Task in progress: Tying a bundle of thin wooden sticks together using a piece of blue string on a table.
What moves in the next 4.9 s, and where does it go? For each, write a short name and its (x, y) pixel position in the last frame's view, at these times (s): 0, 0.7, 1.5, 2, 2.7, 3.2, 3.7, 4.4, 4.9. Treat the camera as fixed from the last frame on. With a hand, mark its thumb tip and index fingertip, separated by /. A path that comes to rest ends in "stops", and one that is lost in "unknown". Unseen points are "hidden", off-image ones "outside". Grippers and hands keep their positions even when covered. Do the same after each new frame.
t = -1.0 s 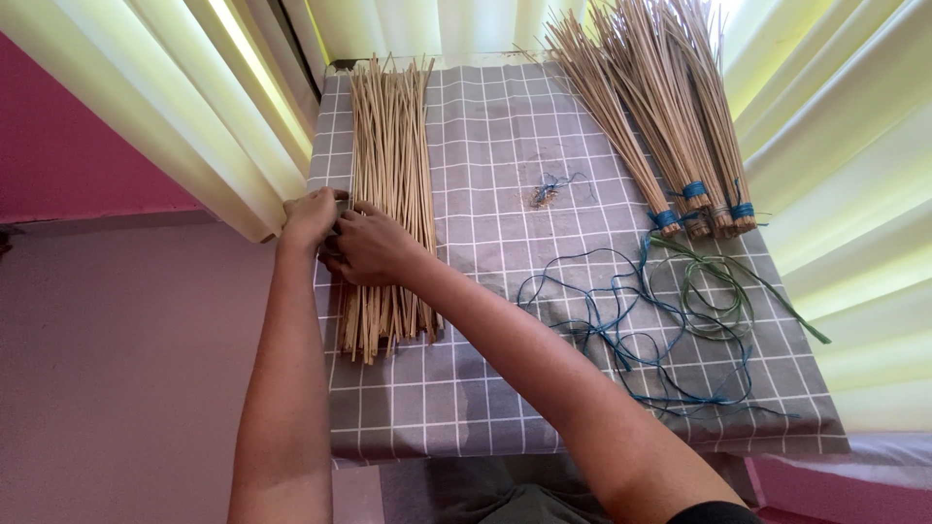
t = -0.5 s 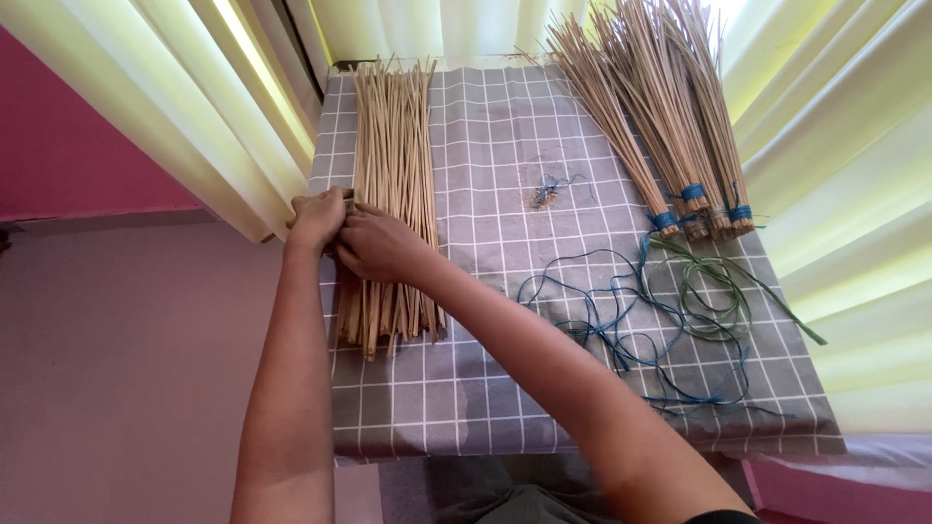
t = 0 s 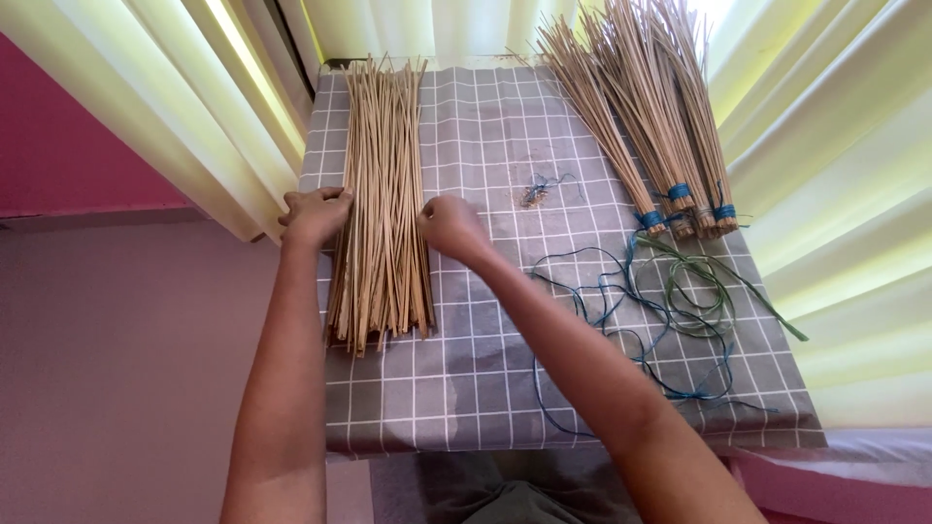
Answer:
left hand: (350, 191)/(341, 196) (337, 186)/(334, 189) (338, 159)/(334, 166) (337, 161)/(330, 170) (488, 170)/(480, 144) (463, 115)/(520, 98) (536, 166)/(528, 133) (512, 176)/(510, 158) (439, 191)/(404, 168)
right hand: (417, 223)/(421, 226) (420, 224)/(422, 222) (444, 211)/(442, 213) (477, 213)/(472, 215) (517, 156)/(472, 160) (535, 166)/(524, 151) (597, 193)/(551, 169) (525, 247)/(508, 196) (617, 205)/(622, 219)

